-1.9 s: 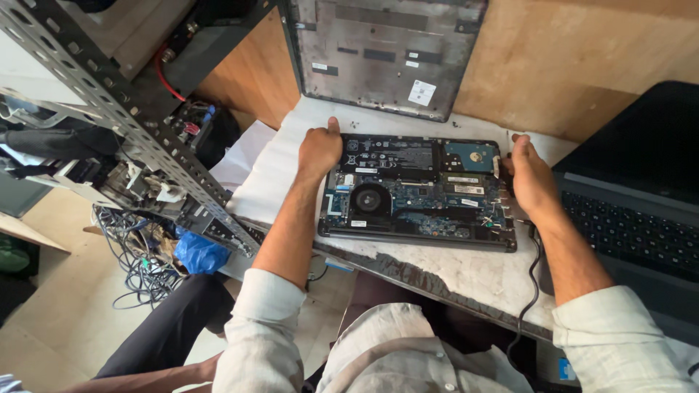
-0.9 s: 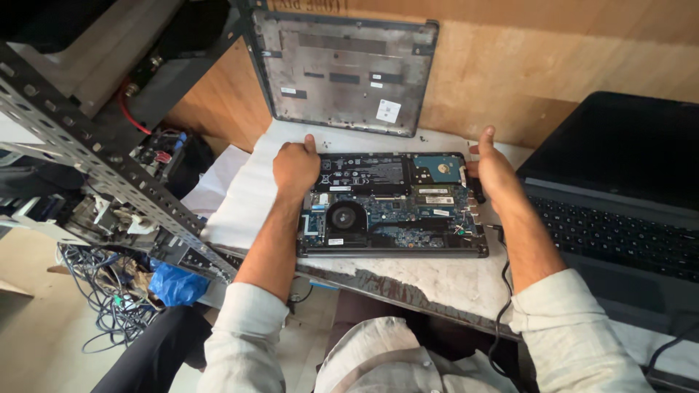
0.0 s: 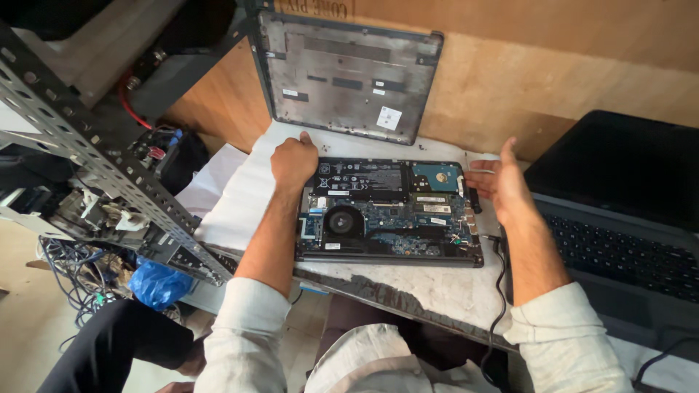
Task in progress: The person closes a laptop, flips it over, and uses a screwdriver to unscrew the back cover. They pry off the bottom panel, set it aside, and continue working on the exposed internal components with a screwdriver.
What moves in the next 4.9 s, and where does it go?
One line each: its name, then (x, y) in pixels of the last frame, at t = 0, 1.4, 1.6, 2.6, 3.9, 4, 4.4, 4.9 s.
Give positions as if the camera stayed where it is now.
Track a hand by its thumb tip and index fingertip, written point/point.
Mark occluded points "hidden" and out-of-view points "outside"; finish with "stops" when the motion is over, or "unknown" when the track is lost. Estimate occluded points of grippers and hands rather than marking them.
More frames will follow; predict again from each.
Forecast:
laptop with exposed internals: (389, 210) (387, 205) (386, 204) (404, 207) (394, 203) (396, 204) (398, 218) (400, 211)
left hand: (305, 127)/(301, 147) (306, 122)/(304, 140) (303, 119)/(302, 130) (315, 115)/(308, 125) (305, 134)/(309, 136) (309, 135)/(308, 140) (304, 175)/(296, 172) (305, 160)/(299, 163)
right hand: (513, 139)/(472, 166) (523, 140)/(476, 156) (532, 141)/(480, 157) (502, 134)/(464, 149) (474, 182)/(471, 198) (474, 184)/(472, 200) (471, 180)/(471, 195) (480, 185)/(479, 199)

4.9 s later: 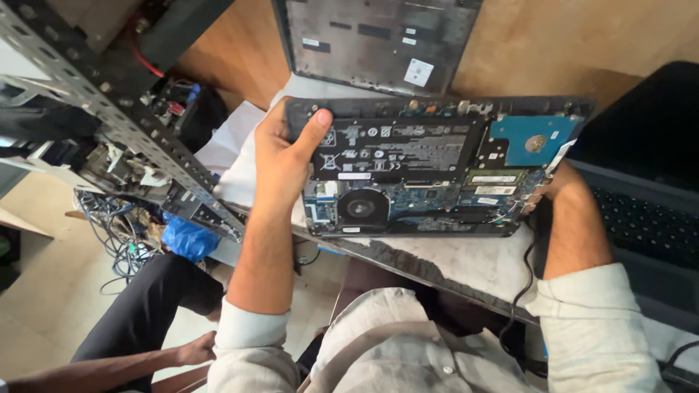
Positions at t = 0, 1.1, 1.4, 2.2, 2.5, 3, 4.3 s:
dark-handled screwdriver: hidden hidden hidden hidden (329, 278) (313, 285) (295, 283)
left hand: (326, 113)/(320, 117) (311, 236)/(302, 228) (308, 235)/(303, 229) (304, 238)/(303, 217) stops
right hand: (515, 149)/(513, 164) (529, 144)/(530, 142) (533, 160)/(541, 154) (502, 257)/(511, 229) (345, 317)/(328, 297) (318, 315)/(307, 298) (292, 317)/(285, 308)

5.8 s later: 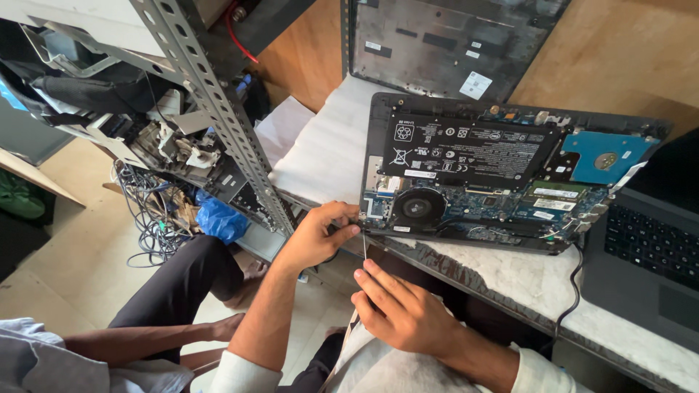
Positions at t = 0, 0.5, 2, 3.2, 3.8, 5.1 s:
laptop with exposed internals: (497, 177) (496, 177) (463, 180) stops
dark-handled screwdriver: (366, 271) (368, 273) (517, 356) (322, 174) (330, 179) (328, 197)
black charger cable: (577, 295) (577, 295) (577, 295) (590, 331) (581, 331) (586, 327)
left hand: (358, 232)/(363, 212) (358, 232)/(362, 214) (438, 354)/(451, 306) (326, 174)/(335, 189) (336, 181)/(340, 196) (350, 206)/(354, 198)
right hand: (364, 303)/(364, 293) (351, 295)/(373, 299) (535, 348)/(558, 342) (611, 267)/(606, 242) (585, 274)/(586, 247) (582, 268)/(582, 252)

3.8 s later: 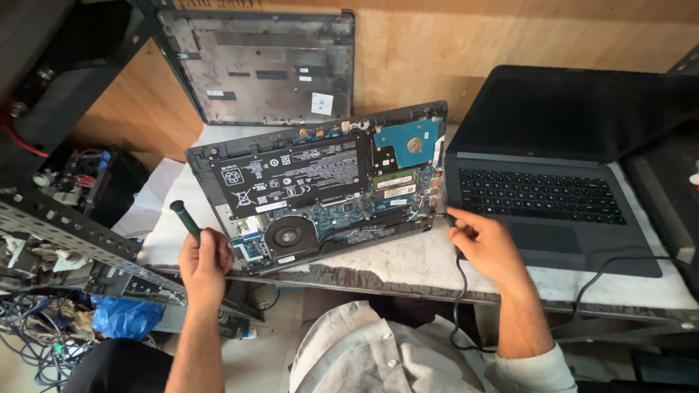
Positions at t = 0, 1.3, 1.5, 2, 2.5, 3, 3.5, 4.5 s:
laptop with exposed internals: (328, 190) (330, 188) (331, 188) (330, 188) (330, 189) (339, 188) (337, 189) (342, 185)
dark-handled screwdriver: (198, 234) (211, 250) (214, 252) (216, 256) (217, 255) (217, 253) (170, 273) (334, 301)
black charger cable: (464, 284) (468, 278) (468, 277) (464, 279) (466, 278) (469, 271) (460, 259) (460, 259)
left hand: (204, 233)/(216, 246) (238, 250)/(240, 241) (238, 250)/(241, 240) (239, 249)/(243, 237) (240, 248)/(243, 238) (243, 248)/(243, 241) (170, 276)/(199, 266) (249, 248)/(254, 228)
right hand: (453, 234)/(447, 211) (449, 230)/(447, 216) (449, 229)/(447, 214) (449, 228)/(447, 216) (447, 227)/(443, 217) (450, 223)/(445, 216) (419, 250)/(417, 241) (330, 314)/(315, 291)

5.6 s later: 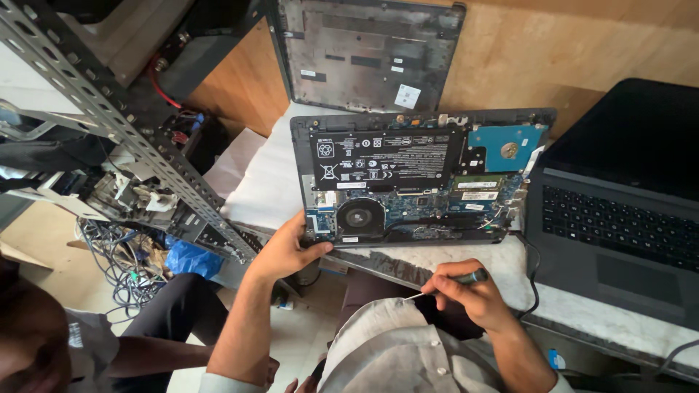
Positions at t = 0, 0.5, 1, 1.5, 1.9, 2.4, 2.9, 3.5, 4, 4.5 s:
left hand: (330, 248)/(331, 210) (334, 251)/(332, 211) (333, 251)/(333, 216) (333, 252)/(335, 216) (334, 250)/(335, 220) (333, 247)/(332, 219) (335, 251)/(334, 219) (333, 256)/(332, 215) (333, 255)/(332, 223) (333, 247)/(326, 226)

